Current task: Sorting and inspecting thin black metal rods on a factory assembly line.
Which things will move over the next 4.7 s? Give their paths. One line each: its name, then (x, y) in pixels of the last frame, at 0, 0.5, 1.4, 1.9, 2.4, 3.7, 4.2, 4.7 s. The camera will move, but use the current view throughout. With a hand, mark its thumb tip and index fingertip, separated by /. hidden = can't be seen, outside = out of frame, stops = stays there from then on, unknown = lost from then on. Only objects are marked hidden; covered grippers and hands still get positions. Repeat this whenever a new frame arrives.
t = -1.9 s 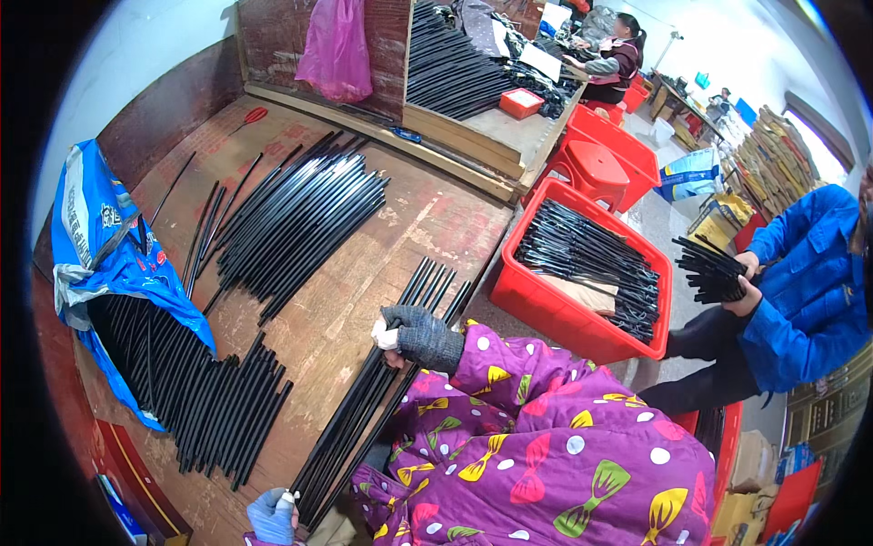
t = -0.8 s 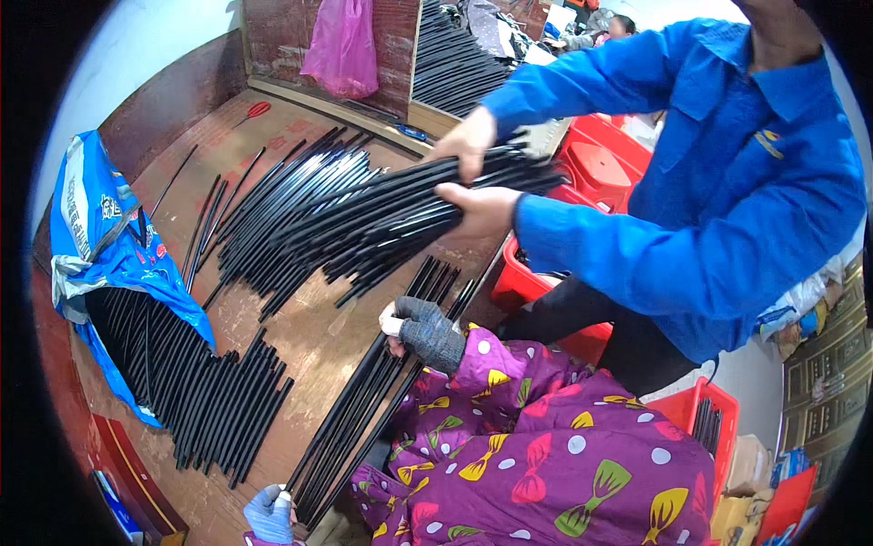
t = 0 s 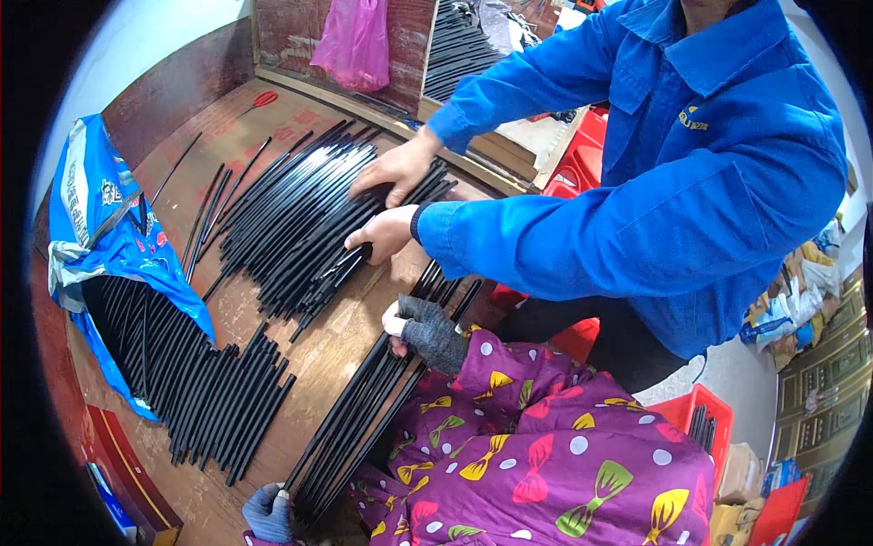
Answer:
black rod with foam sleeve: (337, 412) (341, 410) (358, 406) (362, 400) (364, 399) hidden hidden hidden
left hand: (278, 492)/(274, 487) (283, 495)/(279, 490) (293, 492)/(295, 488) (295, 494)/(296, 488) (294, 494)/(295, 487) (295, 499)/(290, 493) (270, 448)/(252, 430) (271, 449)/(260, 437)
right hand: (387, 322)/(389, 325) (392, 321)/(393, 322) (423, 311)/(424, 312) (434, 285)/(427, 291) (436, 289)/(430, 293) (419, 245)/(416, 241) (347, 280)/(329, 268) (393, 322)/(376, 311)

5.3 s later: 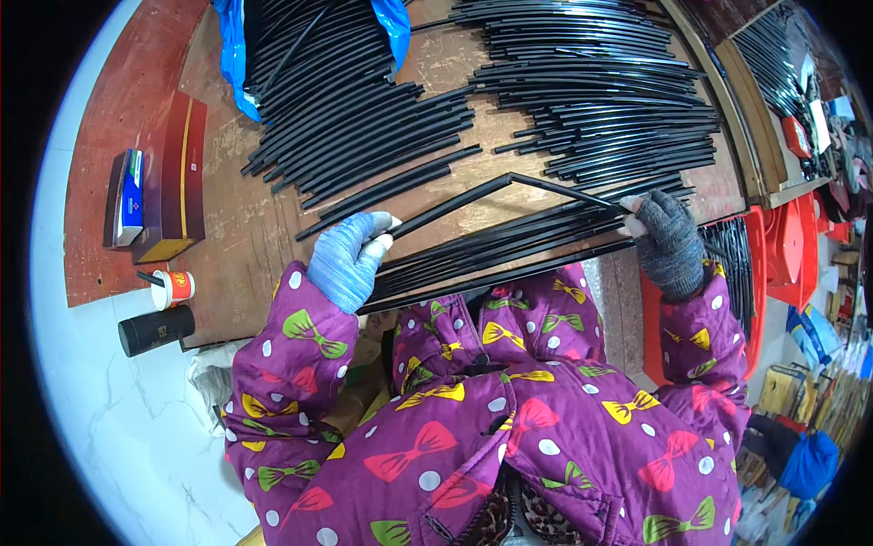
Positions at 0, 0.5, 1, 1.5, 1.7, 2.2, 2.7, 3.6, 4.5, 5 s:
matte black foam tube: (423, 218) (447, 245) (438, 251) (473, 264) (477, 269) (536, 232) (525, 243) (620, 233) hidden hidden
thin glossy black rod: (597, 201) (605, 218) (581, 219) (506, 260) (483, 268) (525, 233) (500, 245) (472, 256) hidden hidden
matte black foam tube: hidden hidden hidden hidden hidden hidden hidden hidden (387, 175) (372, 206)
left hand: (385, 239)/(389, 224) (424, 260)/(419, 241) (395, 266)/(397, 250) (418, 281)/(427, 261) (429, 283)/(436, 265) (373, 250)/(384, 234) (399, 267)/(406, 258) (346, 280)/(349, 274) (352, 239)/(351, 234) (371, 216)/(366, 196)
right hand: (634, 220)/(631, 202) (624, 224)/(607, 203) (694, 177)/(687, 161) (596, 243)/(584, 231) (545, 260)/(538, 249) (655, 216)/(643, 213) (662, 219)/(650, 216) (718, 211)/(712, 211) (637, 178)/(634, 162) (641, 168)/(632, 149)

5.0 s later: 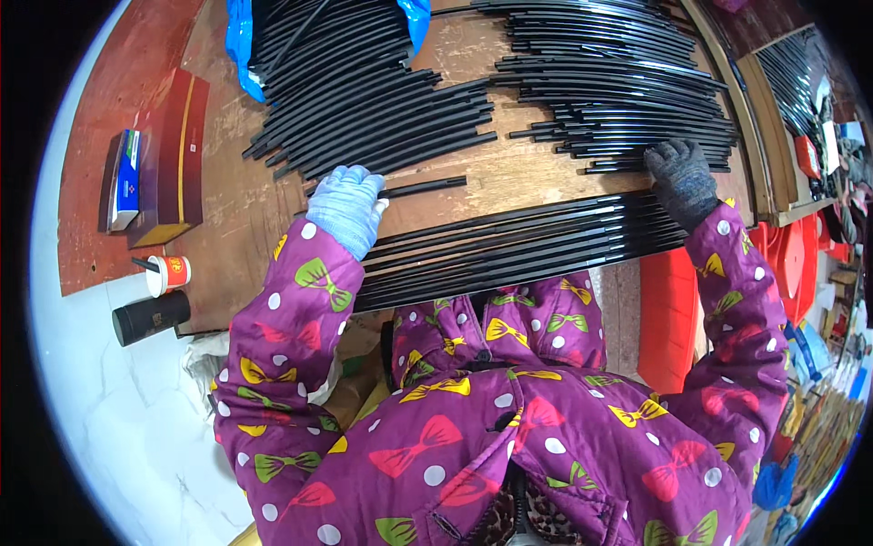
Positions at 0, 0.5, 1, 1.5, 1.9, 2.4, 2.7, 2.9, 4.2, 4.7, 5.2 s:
matte black foam tube: (382, 194) (414, 211) (424, 226) (428, 229) (429, 230) (429, 230) (429, 237) (427, 235) (463, 242) (501, 253) (499, 262)
thin glossy black rod: (652, 169) (589, 195) (591, 217) (594, 226) (590, 233) (591, 232) (588, 244) (588, 236) (615, 218) (529, 245) (493, 260)
left hand: (380, 203)/(376, 182) (398, 224)/(396, 206) (409, 238)/(412, 218) (409, 240)/(414, 220) (410, 241)/(413, 221) (410, 241)/(415, 221) (409, 246)/(414, 226) (405, 246)/(412, 226) (389, 263)/(397, 244) (411, 268)/(418, 250) (425, 271)/(432, 250)
right hand: (657, 175)/(650, 155) (629, 219)/(615, 193) (622, 234)/(615, 210) (618, 240)/(611, 219) (610, 249)/(607, 230) (609, 240)/(606, 228) (604, 249)/(599, 237) (609, 243)/(604, 231) (675, 214)/(663, 211) (585, 243)/(586, 240) (558, 248)/(542, 251)

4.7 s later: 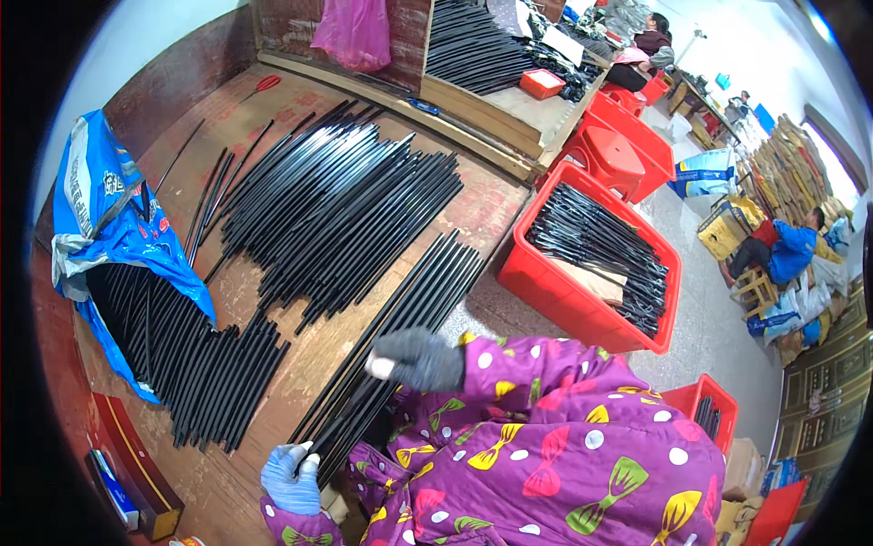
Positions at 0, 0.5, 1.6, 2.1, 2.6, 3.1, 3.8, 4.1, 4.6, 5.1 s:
matte black foam tube: (341, 416) (344, 423) (361, 386) (361, 388) (370, 392) (400, 344) (417, 307) hidden hidden hidden
thin glossy black rod: (357, 396) (344, 423) (347, 404) (347, 405) (353, 411) (334, 422) (335, 423) hidden hidden hidden
matte black foam tube: hidden hidden hidden hidden hidden hidden hidden hidden (260, 397) (278, 404)
thin glossy black rod: hidden hidden hidden hidden hidden hidden hidden hidden (418, 252) (368, 299)
left hand: (313, 461)/(306, 448) (320, 458)/(311, 442) (304, 467)/(294, 455) (296, 465)/(294, 456) (307, 465)/(301, 459) (293, 475)/(289, 470) (287, 488)/(285, 484) (287, 497)/(283, 493) (268, 424)/(252, 407) (270, 428)/(257, 416)
right hand: (377, 369)/(384, 362) (361, 388)/(361, 395) (405, 323)/(402, 331) (405, 327)/(402, 334) (417, 327)/(412, 333) (455, 257)/(450, 259) (486, 212)/(477, 218) (439, 231)/(439, 227) (423, 251)/(414, 245) (394, 292)/(374, 282)

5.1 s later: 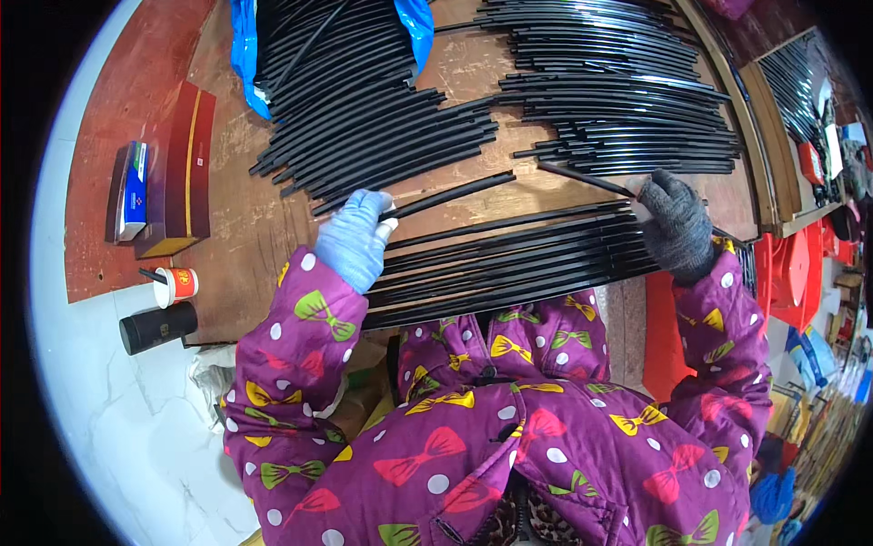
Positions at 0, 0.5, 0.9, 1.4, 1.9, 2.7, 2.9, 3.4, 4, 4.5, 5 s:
matte black foam tube: (423, 203) (446, 225) (454, 229) (461, 242) (461, 247) (466, 250) (467, 249) (462, 262) (460, 274) (472, 278) (505, 270)
thin glossy black rod: (617, 190) (617, 216) (625, 226) (628, 234) (625, 240) (632, 242) (634, 245) (626, 253) (606, 250) (594, 256) (614, 258)
left hand: (391, 220)/(387, 199) (399, 251)/(399, 231) (411, 260)/(404, 238) (415, 263)/(413, 246) (412, 269)/(412, 247) (423, 281)/(421, 257) (419, 276)/(416, 256) (423, 278)/(420, 259) (410, 286)/(413, 268) (423, 294)/(423, 277) (413, 299)/(417, 285)
right hand: (644, 208)/(640, 183) (640, 232)/(637, 210) (645, 243)/(645, 221) (646, 251)/(645, 229) (646, 253)/(643, 233) (649, 252)/(645, 235) (654, 254)/(649, 240) (646, 262)/(638, 245) (674, 225)/(679, 196) (702, 232)/(688, 222) (666, 256)/(651, 248)

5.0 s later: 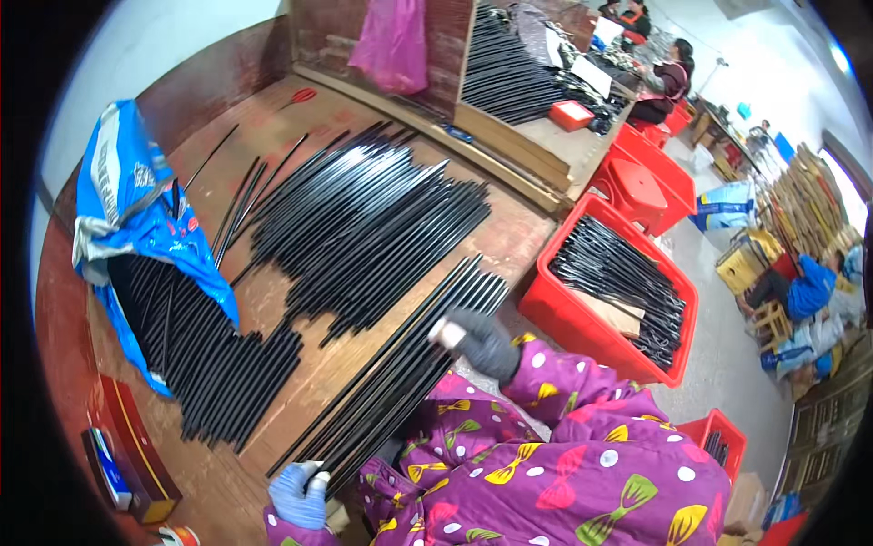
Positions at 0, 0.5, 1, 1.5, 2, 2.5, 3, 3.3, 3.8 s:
matte black foam tube: (366, 423) (370, 441) (386, 443) (395, 441) (394, 440) (397, 435) (400, 438) stops
thin glossy black rod: (412, 369) (376, 434) (386, 443) (395, 441) (394, 440) (393, 437) (397, 440) stops
left hand: (322, 476)/(317, 466) (344, 474)/(338, 463) (360, 470)/(354, 459) (351, 477)/(344, 467) (341, 478)/(338, 470) (335, 471)/(336, 460) (339, 484)/(343, 471) (334, 489)/(339, 472) (335, 484)/(335, 478)
right hand: (445, 336)/(437, 338) (411, 403)/(401, 407) (425, 410)/(422, 411) (452, 394)/(447, 400) (452, 392)/(445, 397) (460, 388)/(454, 389) stops

